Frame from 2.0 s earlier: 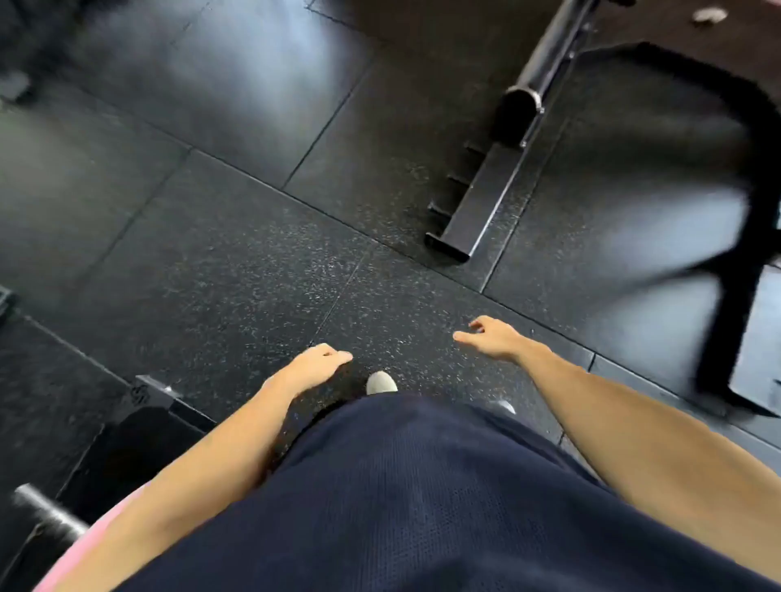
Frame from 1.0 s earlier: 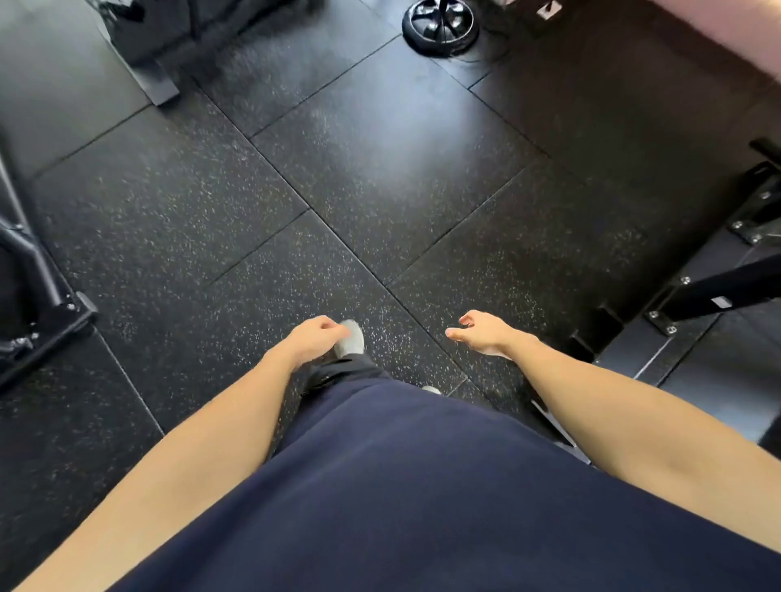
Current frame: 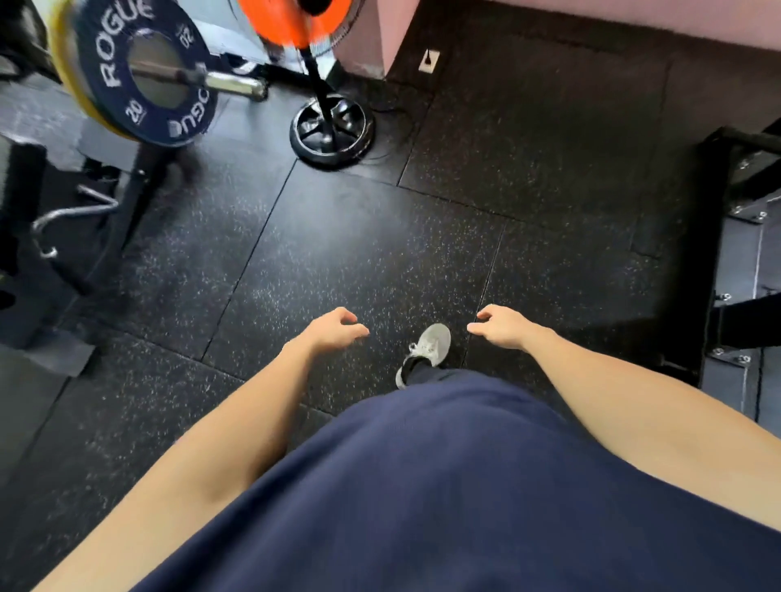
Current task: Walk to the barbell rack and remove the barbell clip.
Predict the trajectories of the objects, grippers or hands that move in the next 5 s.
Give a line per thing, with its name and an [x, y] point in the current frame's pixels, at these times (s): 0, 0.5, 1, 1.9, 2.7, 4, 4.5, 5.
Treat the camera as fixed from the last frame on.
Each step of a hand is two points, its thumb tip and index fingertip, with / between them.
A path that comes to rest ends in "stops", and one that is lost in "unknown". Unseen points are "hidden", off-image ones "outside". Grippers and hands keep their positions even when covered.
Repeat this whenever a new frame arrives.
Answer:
left hand: [367, 328]/[355, 321] [414, 165]/[407, 164] [495, 92]/[502, 96] outside unknown
right hand: [466, 325]/[478, 315] [496, 186]/[511, 187] [528, 156]/[545, 180] outside unknown

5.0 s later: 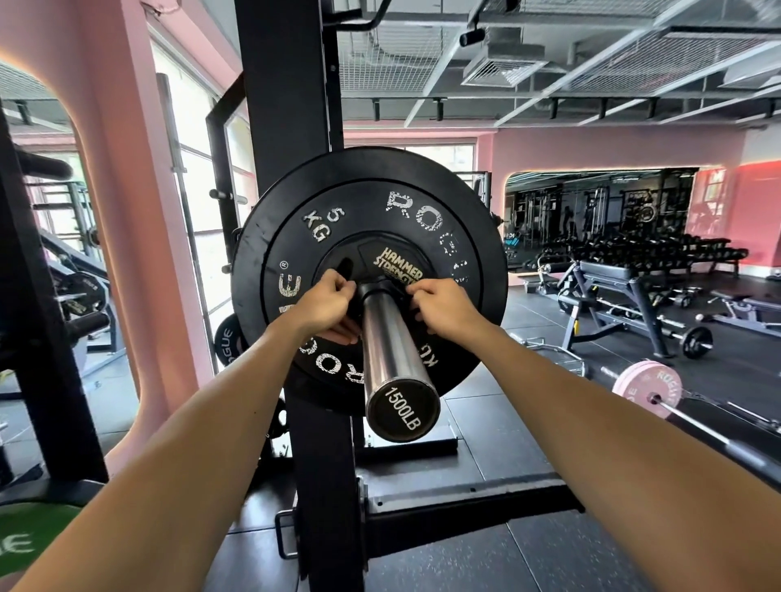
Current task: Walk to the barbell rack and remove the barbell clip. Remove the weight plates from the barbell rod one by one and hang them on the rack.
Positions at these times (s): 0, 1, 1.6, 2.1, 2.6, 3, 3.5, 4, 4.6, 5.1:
black barbell clip: [382, 293] [377, 291] [381, 289] [388, 308] [404, 390] [543, 535] outside [671, 420] [545, 440] [530, 468]
left hand: [355, 279]/[351, 293] [382, 274]/[355, 283] [372, 284]/[353, 296] [381, 298]/[366, 308] [394, 346]/[380, 347] [575, 591]/[482, 474] outside [677, 465]/[641, 393] [552, 465]/[536, 432] [533, 492]/[524, 460]
right hand: [415, 294]/[402, 300] [388, 267]/[403, 294] [418, 272]/[414, 293] [426, 296]/[427, 323] [467, 338]/[468, 388] [600, 437]/[595, 474] outside [699, 398]/[692, 411] [562, 438]/[556, 442] [544, 468]/[542, 471]

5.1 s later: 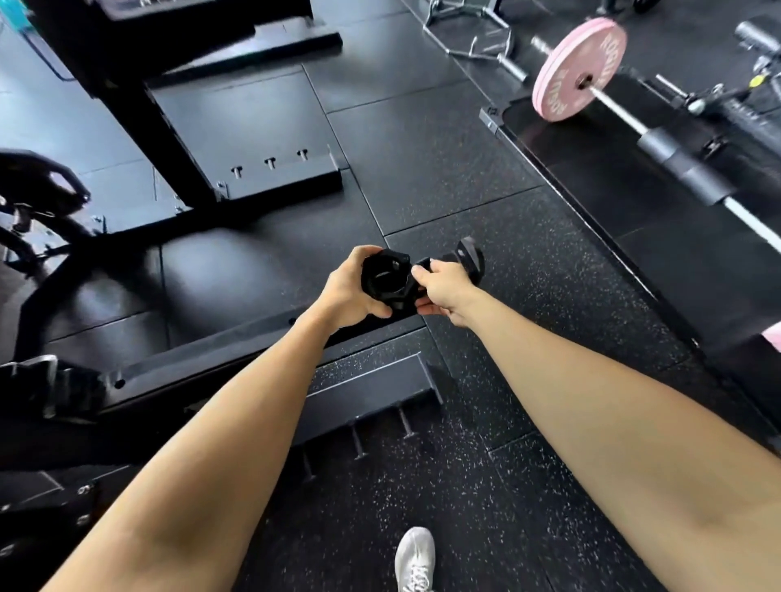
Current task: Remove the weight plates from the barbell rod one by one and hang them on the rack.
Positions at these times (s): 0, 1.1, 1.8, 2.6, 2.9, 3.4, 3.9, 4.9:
left hand: [389, 321]/[383, 260] outside/[396, 507] unknown
right hand: [415, 269]/[411, 273] outside/[493, 480] unknown

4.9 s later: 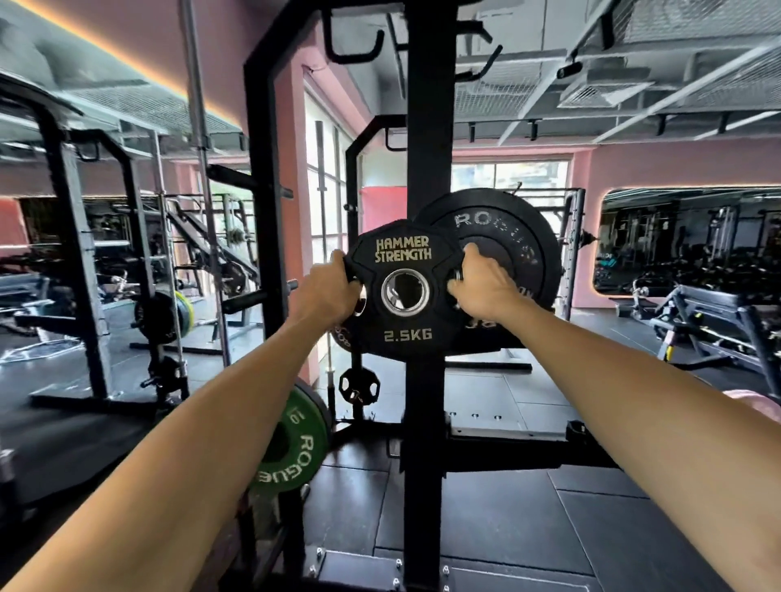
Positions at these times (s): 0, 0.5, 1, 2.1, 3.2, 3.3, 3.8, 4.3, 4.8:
small black Hammer Strength 2.5 kg plate: [405, 290] [217, 298] [176, 274] [210, 169] [261, 189] [261, 186] [252, 184] stops
left hand: [353, 278]/[346, 267] [127, 286]/[125, 273] [109, 264]/[106, 257] [174, 159]/[173, 157] [238, 178]/[236, 176] [238, 176]/[235, 174] [231, 213]/[228, 208] [216, 250]/[215, 239] [174, 267]/[172, 248]
right hand: [451, 279]/[463, 259] [228, 286]/[245, 272] [190, 264]/[202, 254] [226, 167]/[232, 166] [278, 185]/[284, 181] [278, 183]/[285, 178] [271, 214]/[286, 214] [241, 244]/[268, 236] [214, 272]/[248, 249]

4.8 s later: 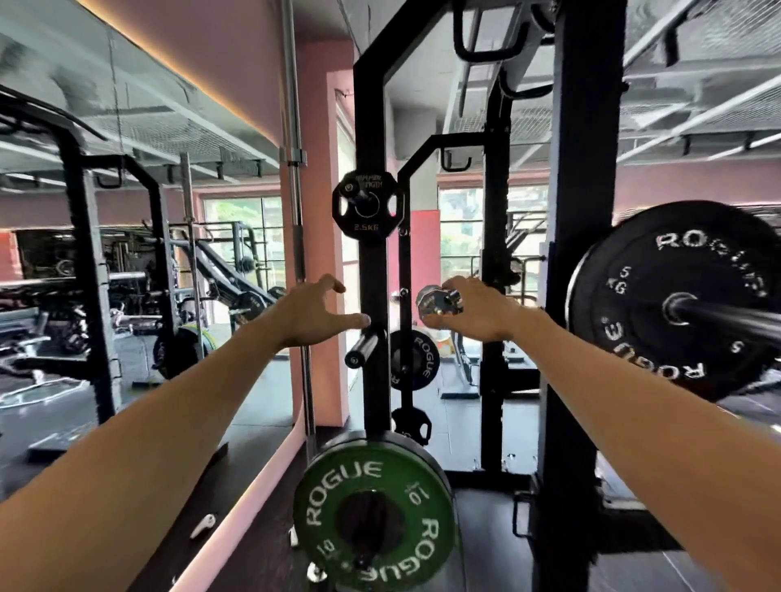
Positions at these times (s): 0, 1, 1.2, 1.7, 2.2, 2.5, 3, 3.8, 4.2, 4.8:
large black Rogue 5 kg plate: [679, 305] [679, 305] [679, 305] [679, 305] [678, 304] [667, 306] [708, 316] outside outside [434, 367]
left hand: [370, 321]/[344, 291] outside/[749, 305] outside/[773, 300] [779, 313]/[657, 280] [659, 291]/[593, 248] [638, 289]/[582, 268] [678, 291]/[617, 268] outside [768, 334]/[684, 276] [312, 315]/[265, 277]
right hand: [422, 326]/[443, 289] outside outside outside [773, 289]/outside [751, 287]/[779, 258] outside outside outside [583, 329]/[648, 263]

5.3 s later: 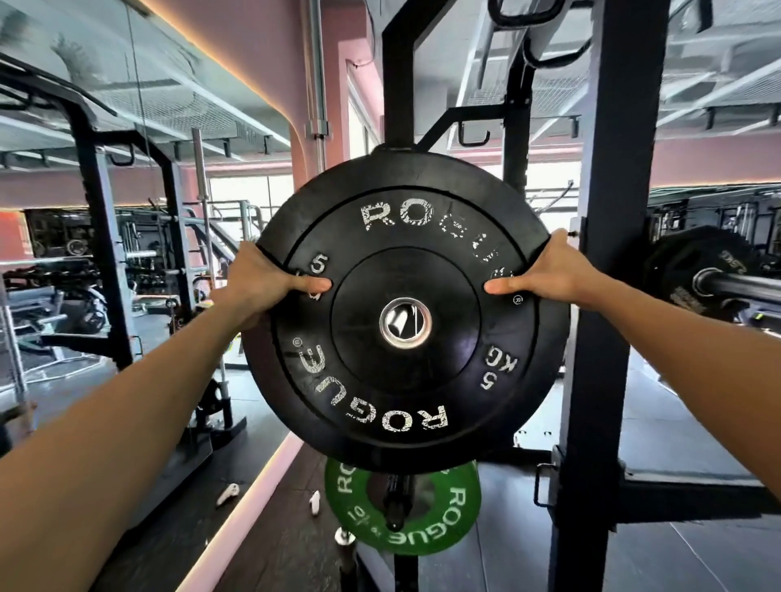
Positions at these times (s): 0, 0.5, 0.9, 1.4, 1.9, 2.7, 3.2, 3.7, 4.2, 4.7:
large black Rogue 5 kg plate: [405, 316] [384, 324] [389, 326] [397, 311] stops
left hand: [332, 284]/[304, 257] [333, 294]/[310, 282] [347, 306]/[328, 293] [357, 300]/[337, 288] [365, 296]/[333, 282] [394, 309]/[375, 294] [445, 336]/[407, 308] [695, 374]/[600, 325] outside outside
right hand: [486, 285]/[536, 247] [431, 302]/[481, 271] [428, 310]/[474, 281] [436, 299]/[470, 278] [435, 299]/[469, 278] [456, 306]/[472, 284] [519, 331]/[527, 294] outside outside outside

